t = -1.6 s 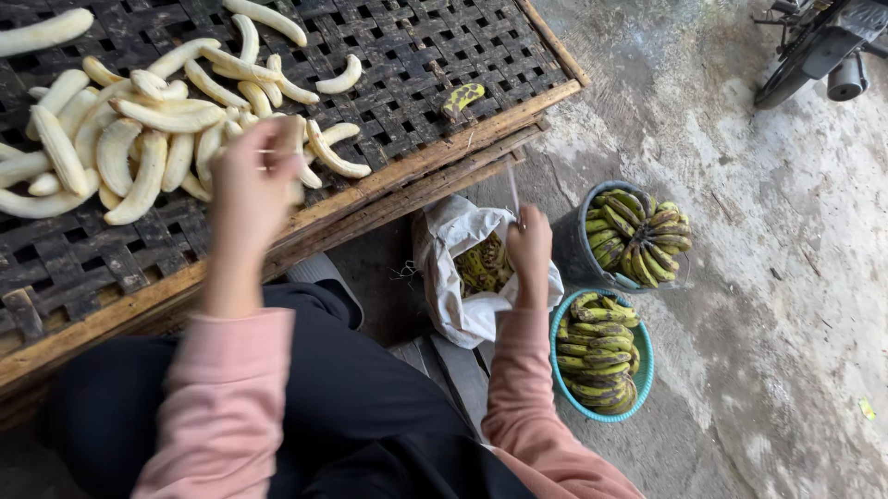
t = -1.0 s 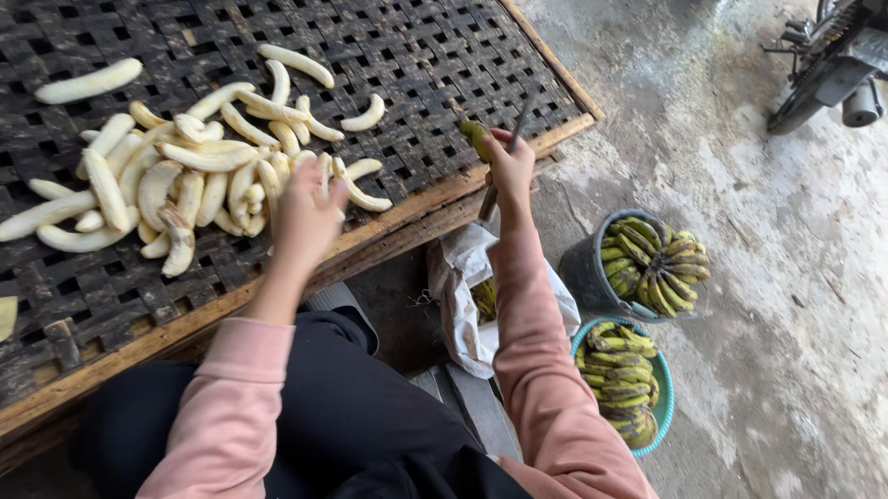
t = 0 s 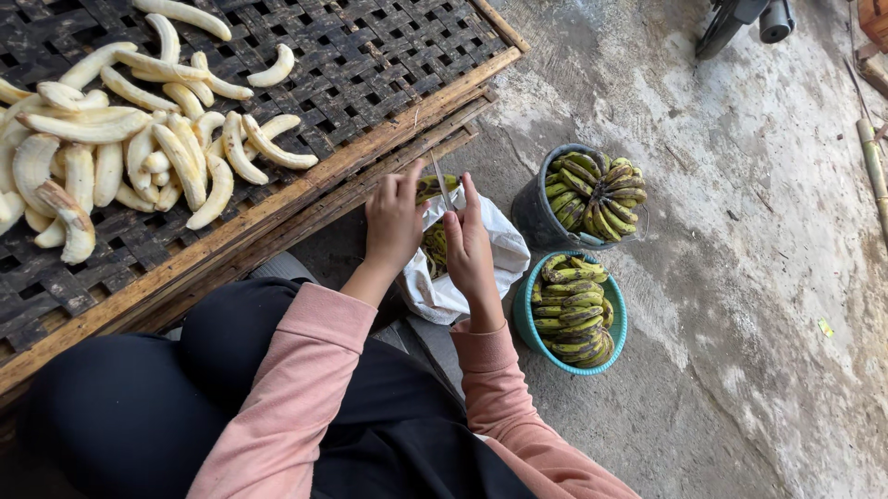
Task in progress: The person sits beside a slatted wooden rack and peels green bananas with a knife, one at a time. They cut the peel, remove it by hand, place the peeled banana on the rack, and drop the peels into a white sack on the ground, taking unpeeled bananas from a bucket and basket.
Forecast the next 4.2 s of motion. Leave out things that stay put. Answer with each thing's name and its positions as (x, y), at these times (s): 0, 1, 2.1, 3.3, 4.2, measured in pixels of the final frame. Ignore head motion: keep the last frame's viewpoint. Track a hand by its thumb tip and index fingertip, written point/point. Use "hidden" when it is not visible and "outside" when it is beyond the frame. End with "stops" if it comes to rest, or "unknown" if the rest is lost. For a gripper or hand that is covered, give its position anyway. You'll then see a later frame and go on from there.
kitchen knife: (445, 194) (478, 219) (470, 221) (475, 219) (477, 202)
spotted banana: (431, 186) (426, 200) (427, 199) (420, 206) (425, 199)
left hand: (427, 203)/(418, 170) (434, 213)/(447, 195) (420, 194)/(429, 193) (444, 232)/(432, 208) (438, 212)/(440, 203)
right hand: (448, 214)/(469, 177) (499, 205)/(461, 218) (455, 213)/(456, 212) (457, 224)/(453, 220) (453, 201)/(449, 199)

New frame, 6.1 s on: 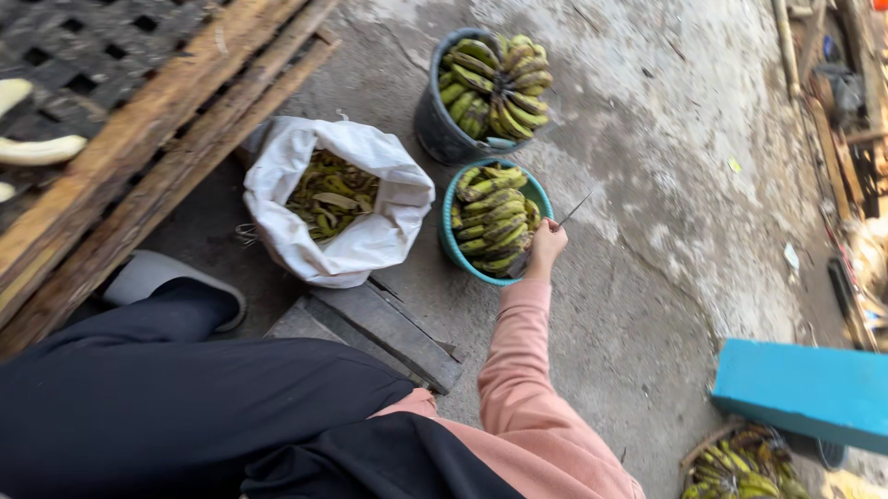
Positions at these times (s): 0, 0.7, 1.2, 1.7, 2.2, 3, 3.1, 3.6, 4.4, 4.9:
kitchen knife: (558, 227) (526, 207) (523, 215) (479, 135) outside (383, 200) (384, 210) (320, 222) (367, 151) (345, 166)
bunch of green bananas: (491, 233) (491, 233) (496, 239) (475, 179) outside outside stops
single banana: hidden hidden hidden hidden hidden (161, 66) (198, 65) (306, 202) (292, 225) (276, 171)
left hand: (155, 164)/(131, 121) (493, 213)/(511, 191) (425, 217)/(442, 191) outside (28, 62)/outside outside/(156, 6) (160, 20)/(197, 47) (285, 171)/(305, 172) (290, 226)/(303, 182) (283, 184)/(273, 148)
right hand: (542, 209)/(541, 210) (508, 211)/(506, 212) (516, 237)/(513, 233) (494, 151)/(492, 145) outside (371, 191)/(364, 179) (390, 191)/(373, 175) (318, 238)/(322, 181) (371, 137)/(359, 154) (313, 173)/(319, 150)

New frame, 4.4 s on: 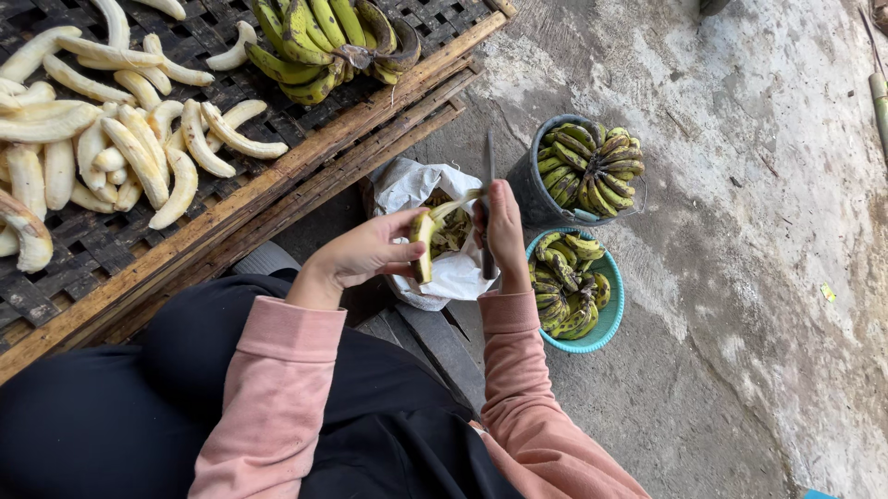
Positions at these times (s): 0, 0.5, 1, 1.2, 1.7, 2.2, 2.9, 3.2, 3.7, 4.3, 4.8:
kitchen knife: (488, 201) (470, 209) (474, 196) (466, 203) (491, 253) (487, 201) (466, 213) (286, 24) (414, 124) (470, 192) (478, 223)
single banana: (422, 245) (416, 202) (421, 210) (417, 201) (369, 185) (440, 199) (211, 63) (113, 40) stops
single banana: hidden hidden hidden hidden hidden hidden hidden hidden (368, 61) (427, 169) (445, 195)
left hand: (424, 245)/(437, 214) (419, 213)/(419, 184) (412, 198)/(425, 194) (424, 203)/(418, 195) (362, 166)/(365, 162) (446, 207)/(439, 187) (214, 64)/(156, 27) (189, 64)/(130, 6) (376, 98)/(364, 76) (435, 193)/(453, 166) (440, 205)/(459, 187)
right hand: (496, 190)/(480, 202) (445, 209)/(452, 192) (439, 201)/(438, 195) (433, 205)/(434, 201) (476, 226)/(487, 212) (466, 193)/(459, 195) (449, 192)/(457, 175) (289, 57)/(316, 41) (381, 113)/(377, 105) (469, 210)/(478, 180) (499, 207)/(463, 216)

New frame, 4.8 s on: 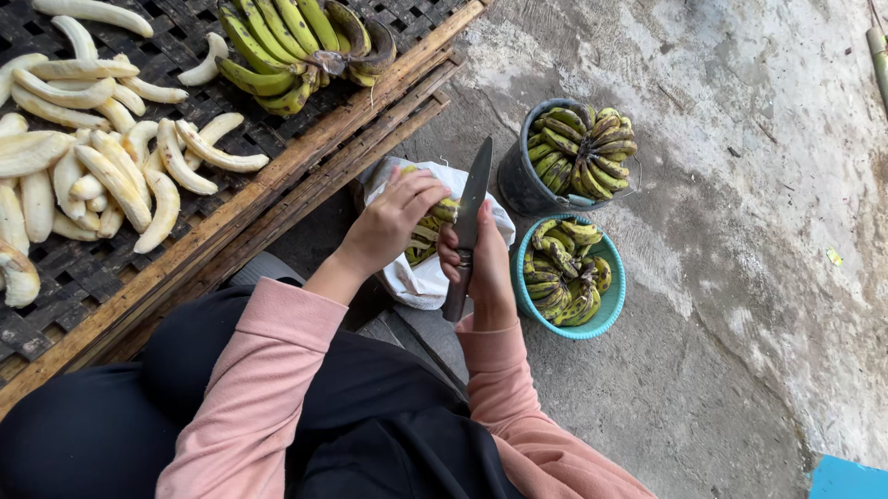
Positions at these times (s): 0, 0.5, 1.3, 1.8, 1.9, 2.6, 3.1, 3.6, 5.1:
kitchen knife: (468, 222) (457, 240) (475, 218) (448, 216) (438, 210) (362, 122) (306, 58) (443, 155) (444, 190)
single banana: (430, 197) (370, 155) (377, 177) (399, 176) (400, 176) (132, 85) (35, 104) stops
single banana: hidden hidden hidden hidden hidden hidden (262, 57) (383, 146) (402, 192)
left hand: (428, 207)/(445, 187) (376, 156)/(371, 124) (357, 160)/(371, 159) (389, 165)/(393, 159) (392, 164)/(395, 155) (180, 110)/(114, 73) (208, 96)/(174, 73) (391, 163)/(378, 117) (385, 167)/(400, 171)
right hand: (487, 203)/(452, 215) (469, 212)/(449, 227) (466, 198)/(463, 200) (414, 214)/(426, 194) (411, 211)/(422, 192) (404, 175)/(420, 147) (305, 68)/(302, 58) (431, 178)/(443, 140) (445, 207)/(458, 169)

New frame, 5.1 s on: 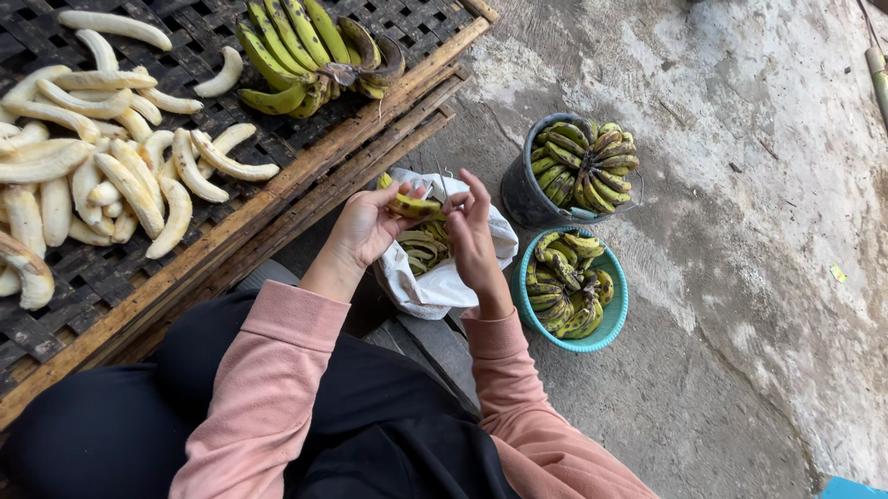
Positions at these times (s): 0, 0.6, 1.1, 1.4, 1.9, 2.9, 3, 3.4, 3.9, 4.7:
kitchen knife: (450, 201) (421, 232) (416, 235) (412, 231) (487, 205) (481, 221) (489, 213) (456, 213) (479, 208) (510, 207)
single banana: (408, 202) (407, 198) (407, 200) (407, 195) (399, 192) (420, 207) (425, 207) (417, 187) (435, 202) (405, 209)
left hand: (392, 178)/(407, 182) (389, 175)/(402, 187) (395, 178)/(403, 189) (401, 182)/(412, 187) (387, 180)/(405, 171) (416, 195)/(429, 194) (416, 200)/(431, 191) (407, 190)/(421, 179) (420, 198)/(433, 193) (406, 220)/(407, 207)
right hand: (450, 217)/(463, 180) (422, 246)/(416, 205) (421, 250)/(409, 207) (420, 245)/(409, 206) (491, 200)/(476, 178) (481, 209)/(474, 180) (492, 198)/(482, 177) (428, 227)/(435, 208) (454, 206)/(453, 185) (489, 196)/(476, 196)

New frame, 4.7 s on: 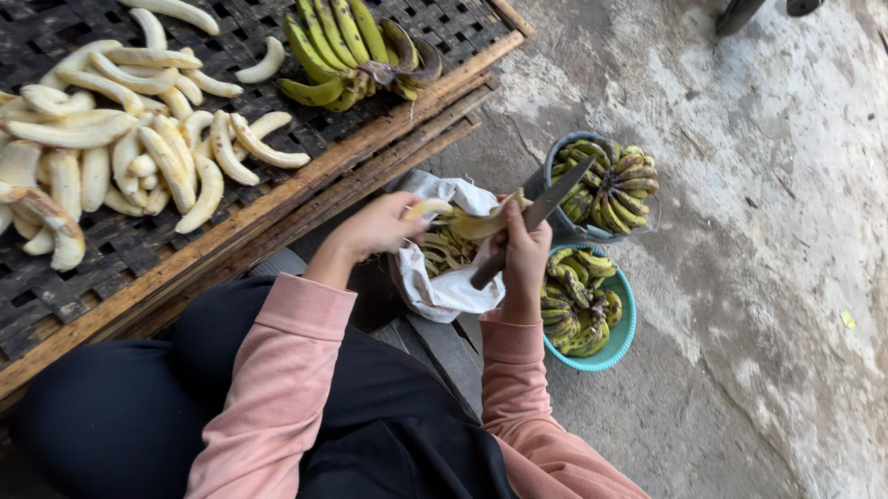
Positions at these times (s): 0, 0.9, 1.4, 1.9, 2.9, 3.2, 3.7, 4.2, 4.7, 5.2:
kitchen knife: (531, 219) (322, 84) (579, 230) (489, 254) (481, 212) (476, 245) (448, 223) (438, 222) (426, 222) (485, 237)
single banana: (427, 211) (109, 86) (106, 73) stops
single banana: hidden (290, 71) (622, 174) (471, 192) (436, 183) (435, 172) (413, 161) (432, 192) (431, 188) (422, 186)
left hand: (427, 222)/(429, 209) (82, 76)/(53, 52) (497, 233)/(508, 214) (477, 201)/(479, 197) (445, 194)/(453, 179) (441, 180)/(439, 155) (400, 149)/(425, 148) (418, 165)/(448, 163) (416, 162)/(449, 168) (425, 179)/(434, 171)
right hand: (511, 206)/(498, 206) (328, 88)/(330, 74) (587, 199)/(582, 189) (480, 234)/(487, 215) (496, 192)/(469, 193) (494, 219)/(466, 227) (444, 239)/(446, 191) (462, 218)/(452, 181) (443, 240)/(436, 201) (474, 226)/(489, 203)

